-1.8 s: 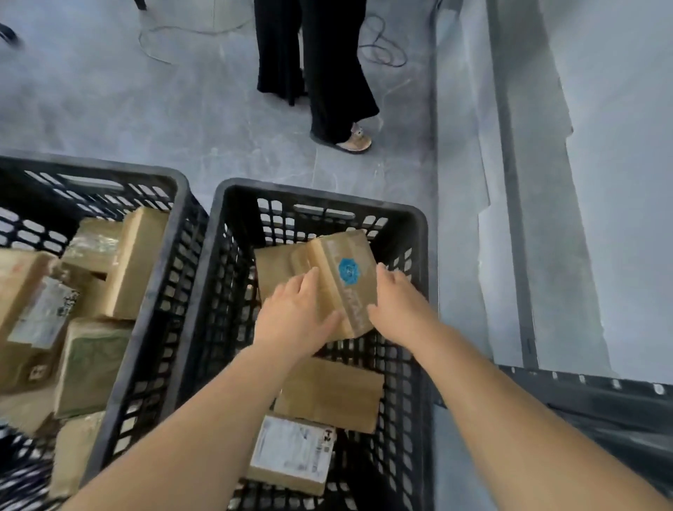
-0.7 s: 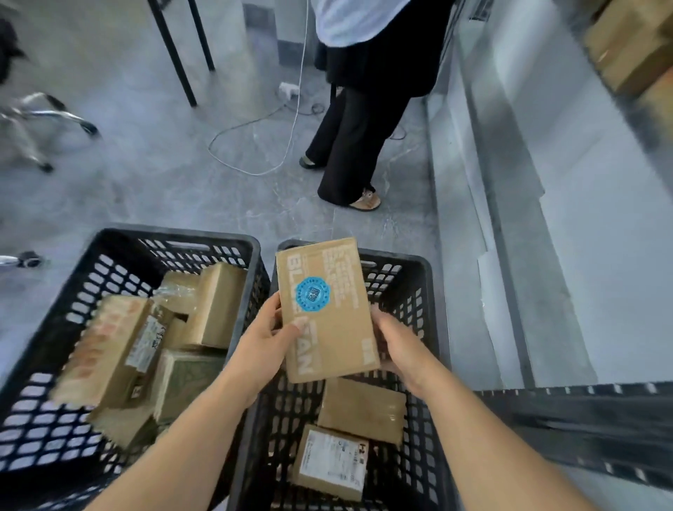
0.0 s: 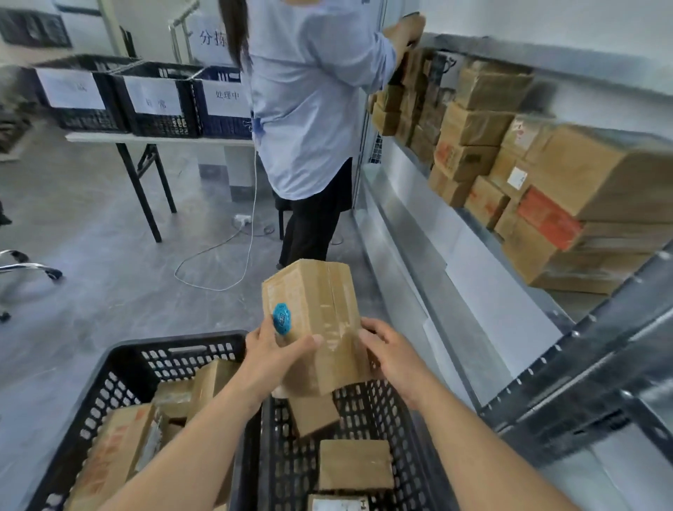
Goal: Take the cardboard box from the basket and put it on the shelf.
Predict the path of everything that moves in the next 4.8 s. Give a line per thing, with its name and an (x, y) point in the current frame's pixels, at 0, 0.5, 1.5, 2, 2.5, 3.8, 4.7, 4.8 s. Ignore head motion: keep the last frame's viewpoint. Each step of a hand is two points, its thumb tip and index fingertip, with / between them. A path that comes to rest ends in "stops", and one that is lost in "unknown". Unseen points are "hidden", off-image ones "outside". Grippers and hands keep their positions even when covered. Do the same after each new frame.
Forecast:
cardboard box with blue and white label: (318, 327) (375, 307) outside hidden hidden hidden hidden hidden
left hand: (329, 338)/(277, 308) (331, 312)/(349, 304) outside unknown
right hand: (356, 328)/(348, 320) (414, 339)/(401, 334) outside unknown

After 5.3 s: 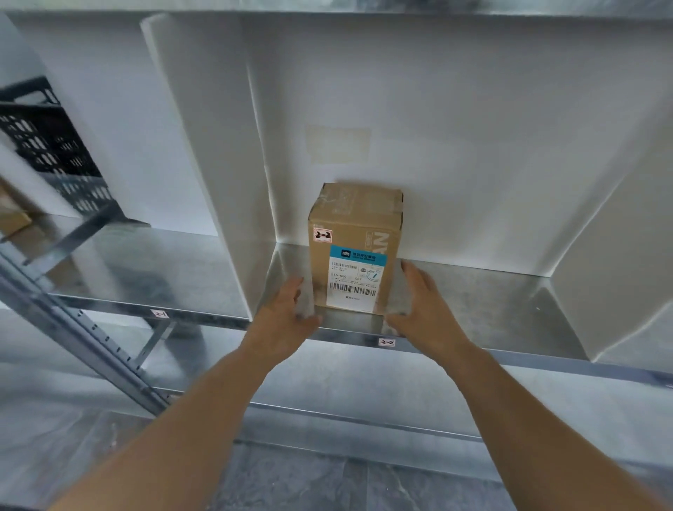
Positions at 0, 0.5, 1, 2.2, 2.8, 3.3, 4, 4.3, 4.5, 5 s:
left hand: (326, 317)/(309, 271) (223, 428)/(194, 367) outside outside outside outside outside outside outside outside
right hand: (382, 313)/(400, 263) (264, 408)/(272, 354) outside outside outside outside outside outside outside outside

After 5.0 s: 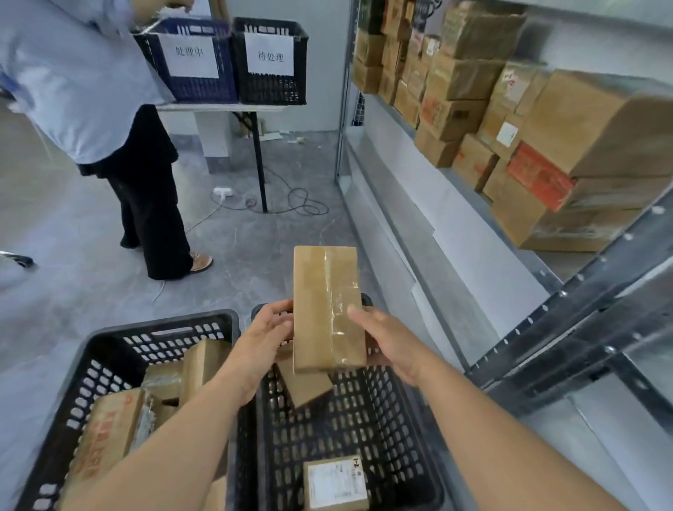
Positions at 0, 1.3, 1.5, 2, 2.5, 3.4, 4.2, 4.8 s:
cardboard box marked 0325: (328, 308) (373, 298) (378, 341) (469, 446) outside hidden hidden outside
left hand: (293, 317)/(300, 304) (329, 305)/(309, 281) (339, 310)/(340, 270) (495, 400)/(497, 310) outside unknown
right hand: (346, 304)/(339, 311) (399, 332)/(413, 312) (440, 347)/(481, 308) outside/(523, 398) outside unknown

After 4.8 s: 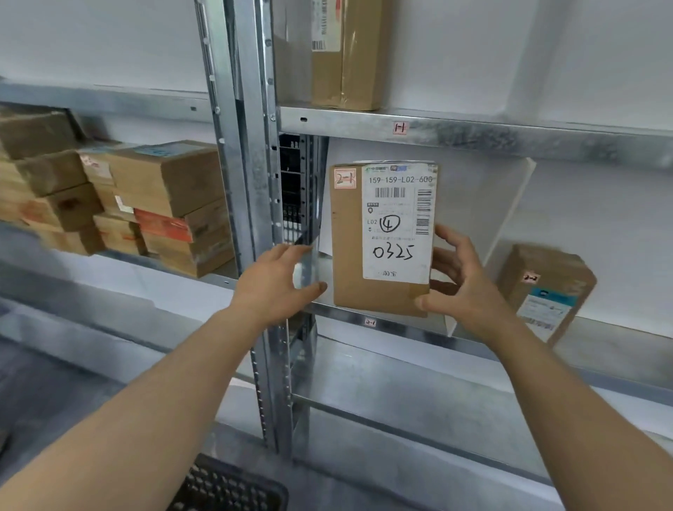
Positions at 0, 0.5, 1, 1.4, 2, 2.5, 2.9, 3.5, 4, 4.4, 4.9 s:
cardboard box marked 0325: (383, 238) (346, 235) (339, 247) (340, 249) (340, 242) stops
small cardboard box marked 1-2: outside outside outside outside outside outside outside outside outside outside (45, 452)
left hand: (325, 280)/(307, 240) (308, 284)/(302, 251) (326, 276)/(315, 253) (322, 281)/(310, 255) (261, 373)/(246, 352) (148, 504)/(122, 487) outside outside outside outside (23, 494)/(4, 469)
right hand: (410, 304)/(430, 229) (358, 286)/(383, 230) (347, 294)/(369, 250) (349, 296)/(372, 257) (314, 359)/(311, 339) (204, 450)/(196, 425) outside/(193, 504) outside outside (99, 484)/(98, 458) (74, 413)/(72, 390)

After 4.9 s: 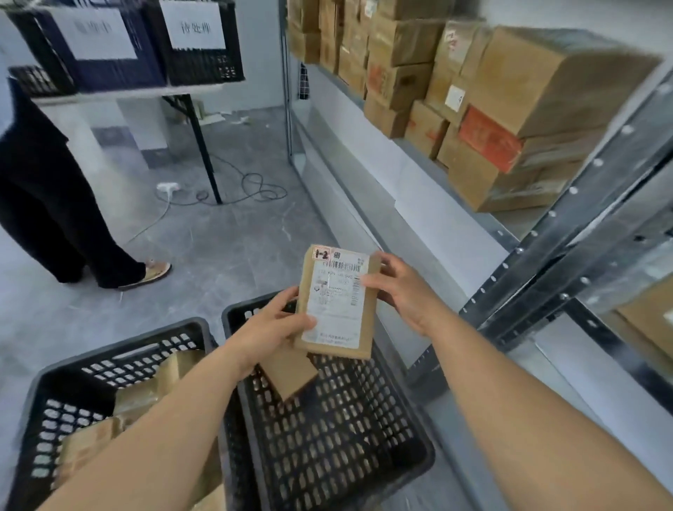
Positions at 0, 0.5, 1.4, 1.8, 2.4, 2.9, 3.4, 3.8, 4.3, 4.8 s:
small cardboard box marked 1-2: (338, 301) (390, 282) outside hidden hidden hidden hidden hidden hidden hidden
left hand: (315, 318)/(308, 287) (359, 299)/(356, 262) outside unknown
right hand: (359, 282)/(361, 261) (409, 332)/(423, 274) outside unknown

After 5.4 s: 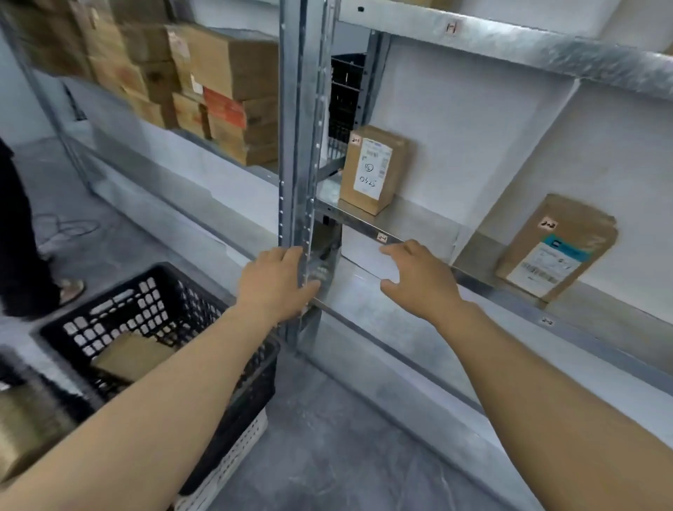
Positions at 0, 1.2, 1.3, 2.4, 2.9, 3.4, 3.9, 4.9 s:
cardboard box with pink tape: (131, 357) (131, 357) (131, 357) (130, 341) (91, 311) (60, 272) (60, 251) (81, 193)
left hand: (318, 276)/(297, 243) (127, 343)/(99, 346) (133, 345)/(107, 351) (120, 354)/(104, 367) (94, 301)/(71, 341) (34, 307)/(52, 290) (29, 260)/(33, 267) (41, 200)/outside
right hand: (382, 274)/(381, 242) (163, 314)/(150, 301) (167, 320)/(153, 309) (160, 327)/(152, 328) (113, 306)/(119, 301) (102, 266)/(100, 274) (121, 253)/(97, 235) (105, 228)/(116, 226)

